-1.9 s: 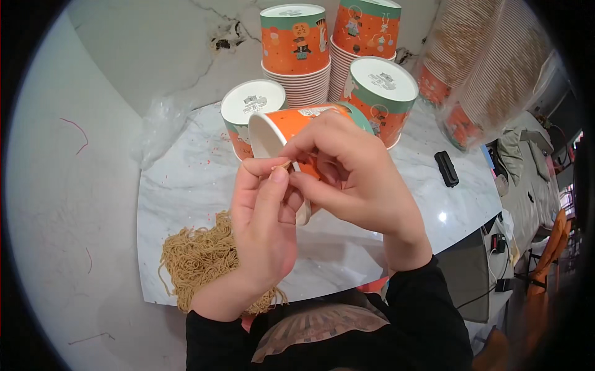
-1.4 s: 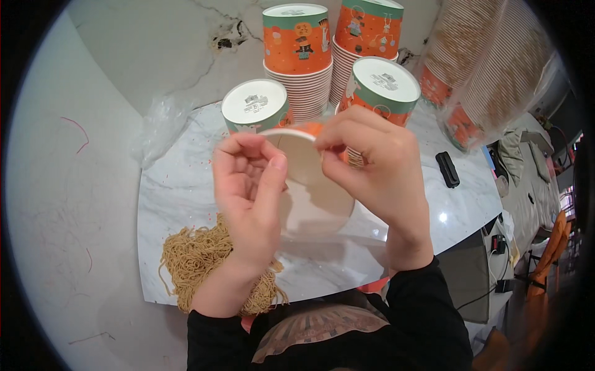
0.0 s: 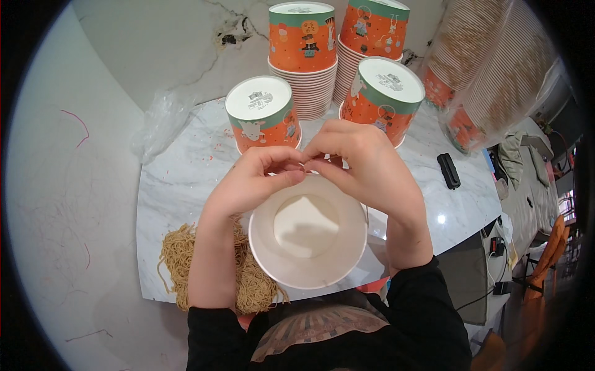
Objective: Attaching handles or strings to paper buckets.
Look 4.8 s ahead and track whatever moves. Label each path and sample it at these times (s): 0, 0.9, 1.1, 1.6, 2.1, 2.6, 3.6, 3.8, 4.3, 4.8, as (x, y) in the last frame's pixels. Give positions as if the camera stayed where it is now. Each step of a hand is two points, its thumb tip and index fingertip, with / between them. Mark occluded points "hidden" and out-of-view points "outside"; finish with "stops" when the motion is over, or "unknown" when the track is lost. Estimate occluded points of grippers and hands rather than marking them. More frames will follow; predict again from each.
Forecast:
orange paper bucket: (308, 227) (313, 219) (311, 219) (320, 224) (319, 221) (320, 210) (322, 211) (325, 211) (324, 208) (322, 207)
piece of tan twine: (307, 165) (308, 155) (303, 157) (313, 163) (356, 206) (329, 151) (329, 187) (330, 190) stops
left hand: (302, 175)/(306, 167) (301, 159)/(300, 157) (298, 158)/(299, 155) (308, 165)/(297, 136) (308, 166)/(309, 159) (303, 156)/(303, 150) (299, 152)/(297, 147) (302, 152)/(295, 146) (293, 147)/(286, 142) (289, 153)/(288, 147)
right hand: (318, 164)/(313, 156) (325, 154)/(325, 148) (318, 154)/(318, 149) (312, 150)/(312, 145) (317, 145)/(317, 141) (340, 167)/(343, 155) (320, 143)/(321, 136) (314, 148)/(315, 140) (312, 147)/(316, 140) (308, 147)/(311, 141)

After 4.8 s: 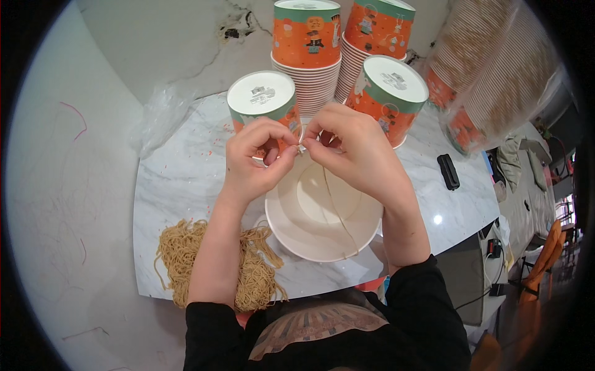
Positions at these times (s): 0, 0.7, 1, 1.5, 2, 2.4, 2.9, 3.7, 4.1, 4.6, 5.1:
orange paper bucket: (324, 204) (320, 205) (317, 209) (313, 210) (320, 202) (320, 199) (320, 202) (315, 194) (313, 195) (303, 199) (304, 203)
piece of tan twine: (328, 188) (321, 189) (317, 192) (315, 195) (297, 174) (292, 151) (294, 173) (288, 149) (289, 145) (305, 188) (312, 188)
left hand: (291, 149)/(290, 143) (293, 135)/(295, 145) (293, 135)/(295, 148) (291, 133)/(293, 149) (286, 139)/(289, 141) (289, 143)/(293, 143) (276, 130)/(288, 139) (280, 132)/(288, 141) (283, 132)/(289, 135) (277, 127)/(282, 132) (276, 121)/(281, 125)
right hand: (311, 143)/(314, 137) (310, 148)/(318, 145) (311, 151)/(321, 148) (300, 154)/(308, 147) (308, 158)/(305, 147) (303, 149)/(305, 143) (303, 148)/(304, 140) (300, 147)/(309, 139) (293, 149)/(305, 141) (298, 159)/(304, 153) (297, 166)/(302, 157)

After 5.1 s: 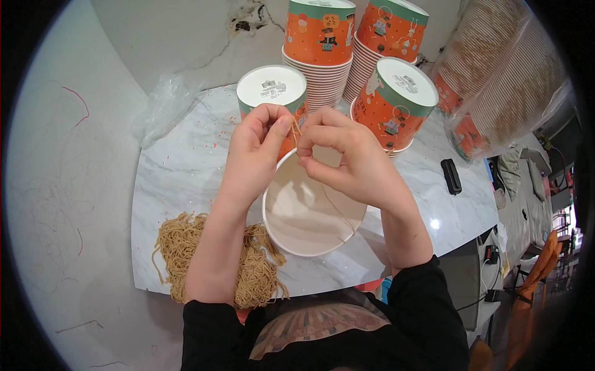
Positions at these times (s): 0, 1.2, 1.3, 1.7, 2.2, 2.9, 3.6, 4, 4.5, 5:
orange paper bucket: (312, 200) (308, 183) (310, 183) (304, 181) (307, 180) (315, 179) (323, 186) (323, 193) (325, 194) (319, 185)
piece of tan twine: (322, 185) (302, 133) (302, 133) (307, 146) (332, 152) (336, 153) (342, 163) (342, 173) (340, 141) (331, 139)
left hand: (288, 116)/(293, 121) (294, 122)/(294, 124) (295, 124)/(295, 125) (302, 128)/(303, 129) (315, 132)/(313, 123) (330, 145)/(308, 125) (326, 151)/(322, 140) (330, 161)/(328, 153) (329, 170)/(326, 164) (328, 160)/(321, 153)
right hand: (308, 163)/(313, 153) (307, 146)/(313, 139) (307, 146)/(313, 140) (319, 141)/(325, 133) (333, 129)/(326, 109) (340, 133)/(331, 114) (343, 137)/(331, 125) (345, 139)/(341, 129) (352, 122)/(361, 122) (350, 126)/(353, 125)

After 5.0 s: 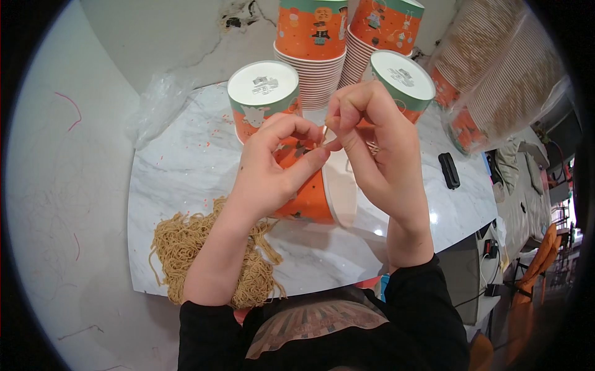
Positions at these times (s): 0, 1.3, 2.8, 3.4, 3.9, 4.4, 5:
orange paper bucket: (312, 184) (306, 173) (309, 177) (317, 184) (320, 185) (310, 174) (301, 185)
piece of tan twine: (324, 135) (325, 138) (314, 125) (316, 130) (315, 133) (282, 109) (282, 100)
left hand: (322, 157)/(315, 149) (293, 138)/(290, 130) (288, 124)/(283, 116) (278, 127)/(279, 127) (279, 133)/(278, 134) (270, 117)/(269, 113) (255, 106)/(277, 106)
right hand: (343, 121)/(347, 121) (359, 122)/(368, 103) (342, 150)/(349, 149) (348, 150)/(355, 145) (352, 150)/(359, 147) (356, 142)/(360, 137) (370, 113)/(366, 97)

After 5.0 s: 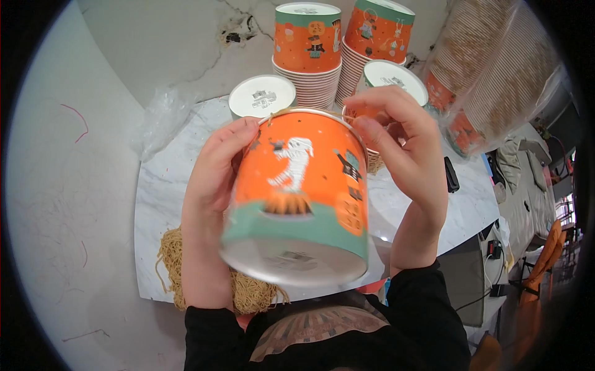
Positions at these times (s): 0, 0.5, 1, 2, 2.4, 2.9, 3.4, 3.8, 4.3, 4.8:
orange paper bucket: (297, 195) (283, 135) (299, 102) (385, 54) (389, 49) (392, 66) (389, 89) (384, 98) (383, 102) (392, 103)
piece of tan twine: (275, 114) (359, 198) (345, 165) (306, 86) (365, 110) (370, 108) (367, 137) (364, 149) (363, 161) (339, 160)
left hand: (250, 121)/(272, 119) (235, 130)/(259, 121) (230, 126)/(259, 113) (329, 153)/(324, 137) (354, 122)/(336, 109) (377, 99)/(347, 87) (370, 139)/(345, 95) (359, 146)/(338, 109) (363, 148)/(339, 118) (344, 172)/(337, 143)
right hand: (359, 123)/(355, 107) (359, 175)/(352, 89) (315, 211)/(385, 40) (380, 103)/(452, 34) (386, 54)/(434, 33) (389, 62)/(435, 51) (400, 98)/(428, 80) (392, 113)/(421, 91) (393, 120)/(421, 98) (410, 120)/(447, 100)

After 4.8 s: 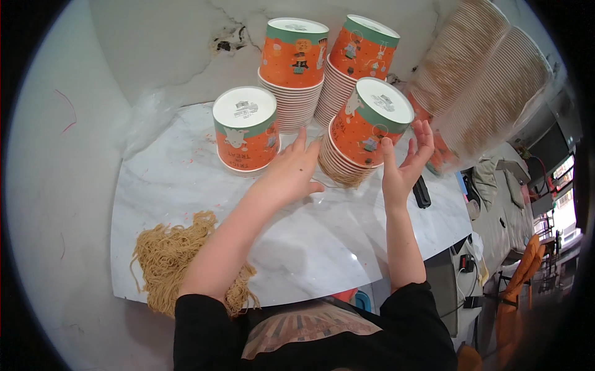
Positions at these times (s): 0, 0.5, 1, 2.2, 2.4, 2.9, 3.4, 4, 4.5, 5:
orange paper bucket: (246, 127) (244, 130) (242, 131) (234, 136) (225, 134) (219, 123) (185, 62) (283, 144) (284, 192) (277, 174)
short stack of orange paper buckets: (247, 172) (247, 172) (247, 172) (240, 184) (233, 183) (233, 121) stops
piece of tan twine: hidden (243, 239) (234, 243) (365, 210) (362, 233) (343, 222) (278, 136) (348, 192) (291, 135) (262, 150)
left hand: (318, 185)/(313, 157) (238, 138)/(233, 115) (241, 149)/(239, 124) (224, 116)/(221, 113) (212, 112)/(209, 109) (206, 110)/(205, 106) (141, 119)/(136, 113) (170, 142)/(162, 120) (254, 177)/(246, 131) (240, 155)/(249, 146)
right hand: (383, 139)/(420, 122) (257, 231)/(254, 226) (243, 247)/(242, 241) (388, 168)/(382, 166) (287, 200)/(285, 195) (253, 206)/(254, 200) (277, 139)/(272, 139) (341, 129)/(343, 134) (300, 139)/(301, 142) (279, 155)/(280, 146)

